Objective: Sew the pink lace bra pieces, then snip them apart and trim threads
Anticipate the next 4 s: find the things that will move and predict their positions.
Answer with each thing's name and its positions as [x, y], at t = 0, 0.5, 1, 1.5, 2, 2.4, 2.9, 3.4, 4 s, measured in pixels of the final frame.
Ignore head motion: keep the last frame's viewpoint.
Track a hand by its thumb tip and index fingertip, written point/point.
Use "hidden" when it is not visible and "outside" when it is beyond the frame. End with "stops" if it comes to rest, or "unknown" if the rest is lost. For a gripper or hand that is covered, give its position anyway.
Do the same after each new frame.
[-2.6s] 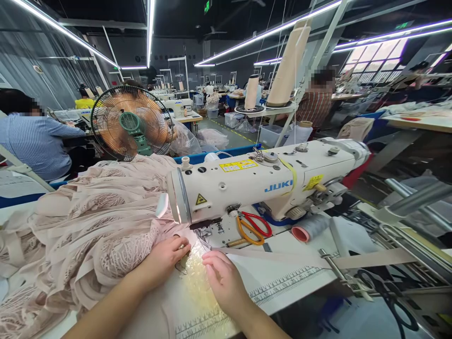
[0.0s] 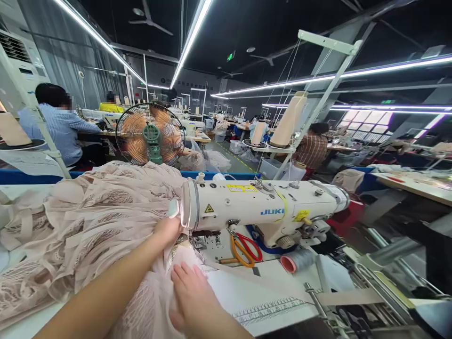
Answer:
pink lace bra piece: [162, 282] [162, 301] [167, 292] [169, 288] [149, 274] [140, 268] [140, 260] [140, 253] [138, 249]
left hand: [184, 227]/[180, 223] [187, 275]/[190, 256] [185, 268]/[190, 250] [184, 269]/[190, 251] [183, 302]/[195, 281] [168, 282]/[186, 275] [174, 279]/[185, 275] [176, 268]/[187, 267] [173, 255]/[184, 254]
right hand: [166, 317]/[169, 275] [168, 299]/[170, 257] [188, 294]/[189, 270] [197, 298]/[193, 277] [192, 295]/[189, 271] [189, 297]/[189, 272] [186, 297]/[188, 272] [182, 290]/[186, 264] [183, 293]/[185, 266]

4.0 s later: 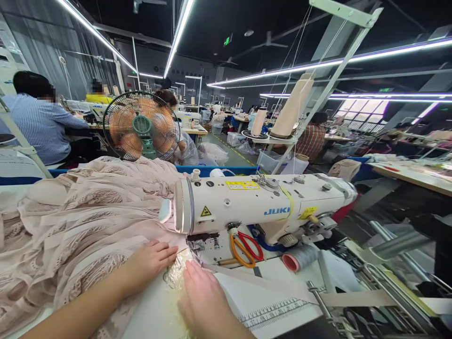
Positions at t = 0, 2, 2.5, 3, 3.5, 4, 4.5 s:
red and orange handled scissors: [244, 249] hidden [223, 243] [245, 259] [194, 315] [208, 338] outside
pink lace bra piece: [127, 256] [133, 257] [133, 256] [114, 268] outside outside outside
left hand: [167, 261]/[179, 258] [173, 241]/[180, 233] [171, 241]/[179, 233] [155, 253]/[169, 242] outside/[63, 328] outside outside

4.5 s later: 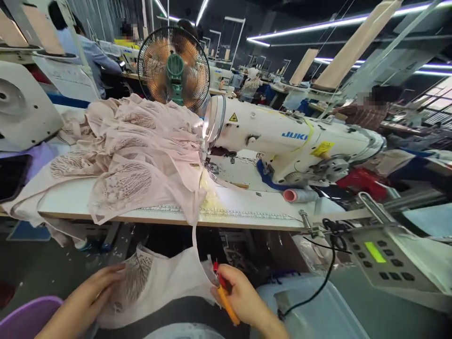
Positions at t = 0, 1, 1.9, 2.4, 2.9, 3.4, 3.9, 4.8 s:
red and orange handled scissors: [221, 287] hidden [220, 261] [225, 279] [223, 278] [226, 277] [236, 272] [240, 267]
pink lace bra piece: [155, 282] [155, 288] [162, 264] [178, 265] [176, 271] [179, 272] [182, 268] [174, 268]
left hand: [117, 285]/[127, 284] [195, 266]/[202, 284] [201, 273]/[208, 290] [201, 269]/[202, 285] [194, 252]/[196, 254] [188, 249]/[186, 245] [188, 249]/[182, 252] [185, 249]/[183, 244]

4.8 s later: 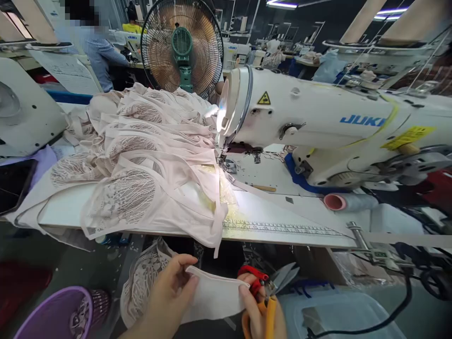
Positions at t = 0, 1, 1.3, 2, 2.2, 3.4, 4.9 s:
red and orange handled scissors: [266, 296] [238, 310] [232, 294] [229, 295] [229, 294] [230, 279] [257, 318]
pink lace bra piece: [184, 292] [183, 289] [186, 283] [184, 285] [184, 283] [176, 293] [178, 300]
left hand: [196, 273]/[194, 263] [207, 289]/[204, 304] [198, 287]/[190, 301] [200, 285]/[192, 298] [197, 283]/[191, 299] [214, 303]/[205, 309] [209, 300]/[205, 307]
right hand: [239, 286]/[238, 286] [221, 310]/[232, 307] [211, 302]/[218, 289] [218, 297]/[222, 293] [212, 296]/[214, 282] [217, 304]/[222, 286] outside/[274, 326]

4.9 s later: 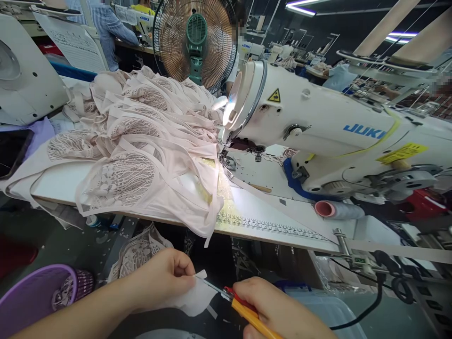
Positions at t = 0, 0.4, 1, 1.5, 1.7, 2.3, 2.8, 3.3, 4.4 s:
red and orange handled scissors: [239, 304] [239, 304] [236, 303] [235, 298] [237, 293] [231, 295] [235, 294] [234, 272] [202, 210]
pink lace bra piece: [166, 281] [166, 281] [172, 275] [173, 276] [172, 270] [171, 271] [170, 271] [173, 269] [154, 243]
pink lace bra piece: [141, 186] [141, 186] [141, 186] [141, 186] [141, 186] [141, 186] [141, 186] [137, 179] [97, 174]
left hand: [196, 283]/[191, 289] [196, 284]/[192, 289] [195, 282]/[190, 287] [195, 284]/[189, 288] [198, 280]/[190, 286] [199, 277]/[195, 290] [201, 277]/[193, 285] [215, 232]/[220, 222] [171, 226]/[175, 211]
right hand: outside/[254, 313] [229, 338]/[253, 316] [226, 332]/[251, 315] [223, 320]/[250, 306] [226, 321]/[249, 301] [224, 328]/[245, 303] [224, 319]/[253, 303] [215, 274]/[229, 274] [208, 213]/[210, 217]

